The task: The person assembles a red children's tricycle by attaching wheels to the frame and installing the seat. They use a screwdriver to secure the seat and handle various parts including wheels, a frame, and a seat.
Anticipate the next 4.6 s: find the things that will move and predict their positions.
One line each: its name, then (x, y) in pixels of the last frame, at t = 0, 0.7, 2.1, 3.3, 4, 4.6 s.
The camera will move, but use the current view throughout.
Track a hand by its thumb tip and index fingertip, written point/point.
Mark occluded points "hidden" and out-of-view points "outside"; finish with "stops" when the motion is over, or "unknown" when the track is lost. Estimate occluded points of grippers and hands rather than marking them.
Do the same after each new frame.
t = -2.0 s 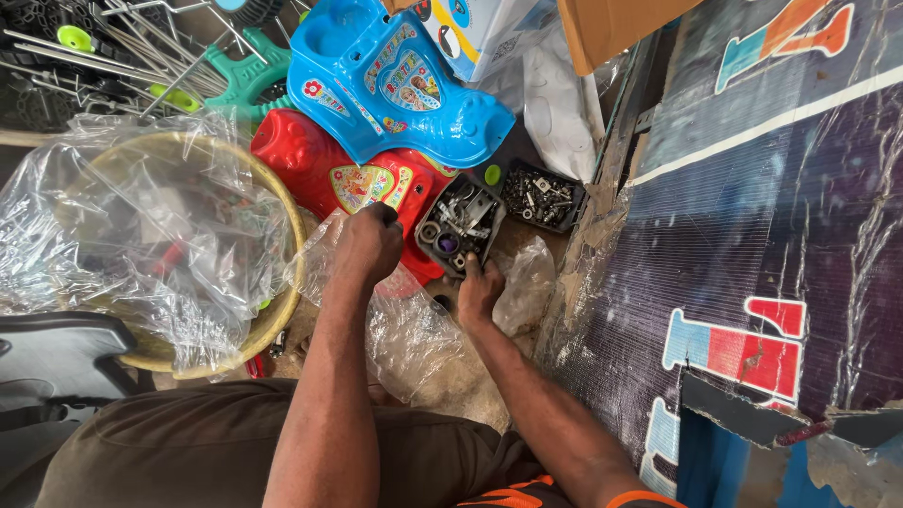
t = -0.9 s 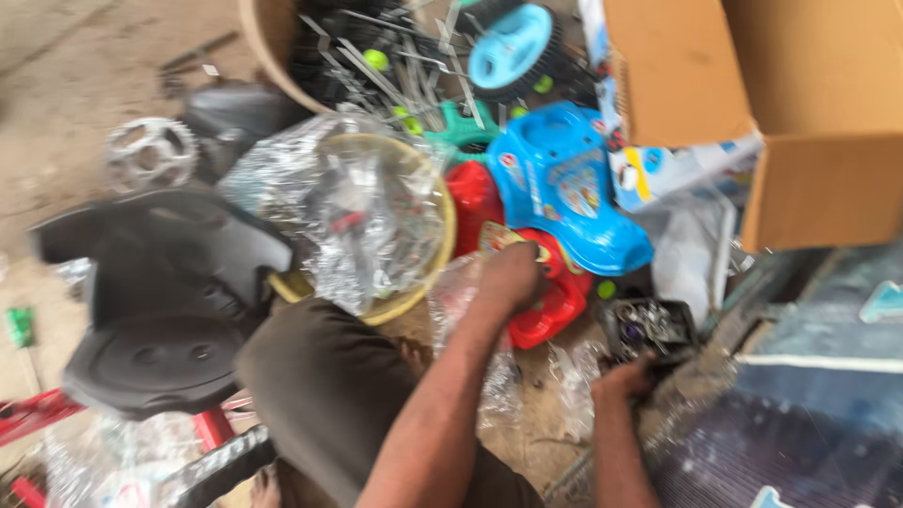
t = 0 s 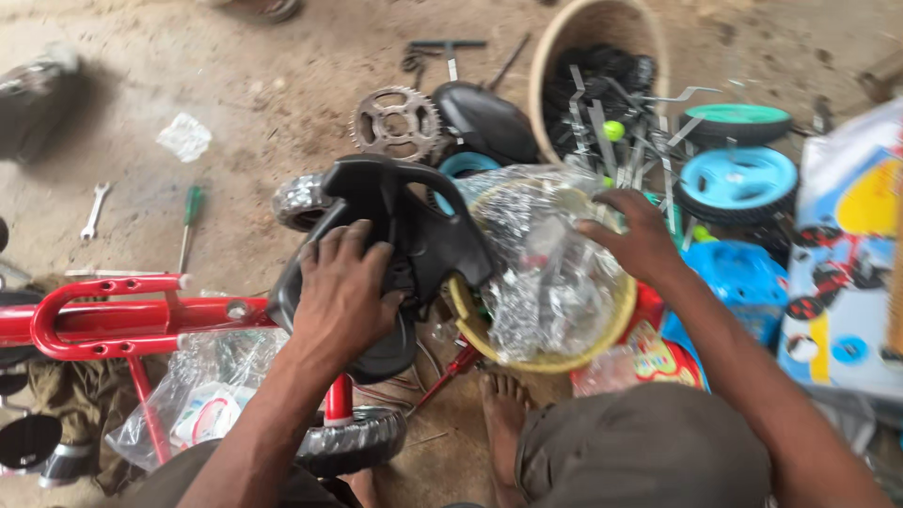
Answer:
blue plastic tricycle body panel: (731, 303) (731, 303) (731, 303) (722, 280) (735, 355) (684, 385)
crumpled clear plastic wrapping: (543, 261) (560, 298) (542, 264) stops
left hand: (398, 296)/(385, 245) (354, 358)/(350, 333) unknown
right hand: (582, 232)/(598, 203) (534, 261)/(542, 245) (534, 128)/(558, 92) (668, 248)/(691, 238) (643, 358)/(647, 330) (670, 314)/(680, 317)

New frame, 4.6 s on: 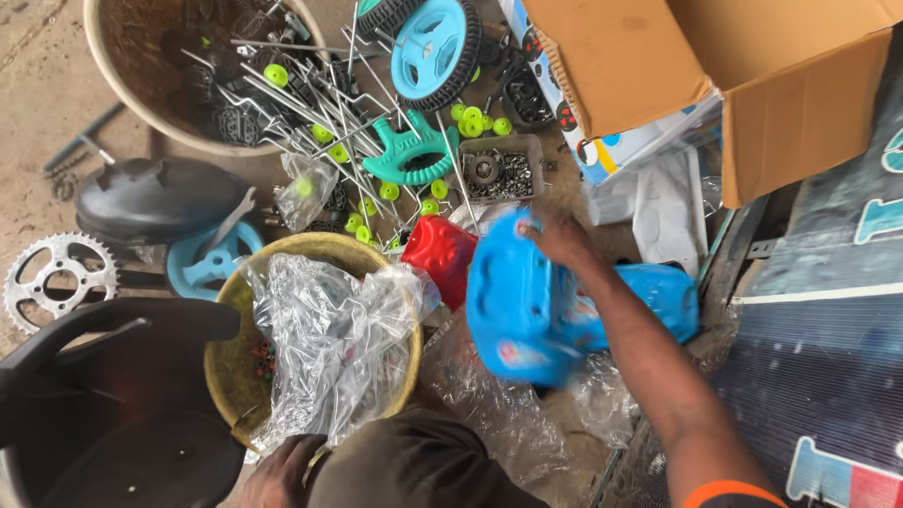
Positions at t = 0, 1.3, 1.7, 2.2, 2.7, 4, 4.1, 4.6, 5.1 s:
blue plastic tricycle body panel: (567, 299) (586, 300) stops
small dark freewheel sprocket: (484, 169) (484, 169) (518, 169) hidden hidden hidden hidden hidden (533, 202)
left hand: (325, 459)/(318, 432) (434, 220)/(434, 216) (443, 218)/(443, 217) (445, 215)/(443, 215) (447, 218)/(445, 218) (459, 227)/(450, 228) stops
right hand: (520, 227)/(533, 219) (531, 203)/(521, 191) (519, 198)/(523, 180) (503, 192)/(492, 181) (524, 190)/(522, 186) (516, 183)/(515, 178) (510, 191)/(506, 186) (515, 200)/(509, 187) (531, 189)/(533, 174)

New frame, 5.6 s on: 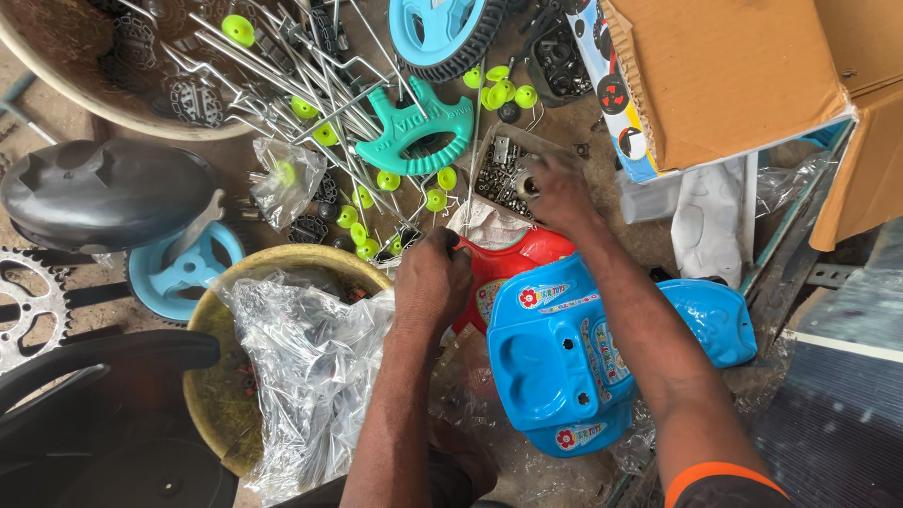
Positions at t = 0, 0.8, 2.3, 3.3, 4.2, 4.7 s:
small dark freewheel sprocket: (529, 185) (616, 213) (622, 207) stops
left hand: (461, 248)/(454, 241) (467, 244)/(460, 235) (466, 251)/(466, 233) (477, 275)/(480, 246) (476, 271)/(478, 243) (474, 260)/(477, 239)
right hand: (531, 197)/(524, 160) (618, 208)/(637, 189) (556, 154)/(551, 145) (483, 213)/(485, 187) (482, 196)/(491, 170) (538, 163)/(545, 165)

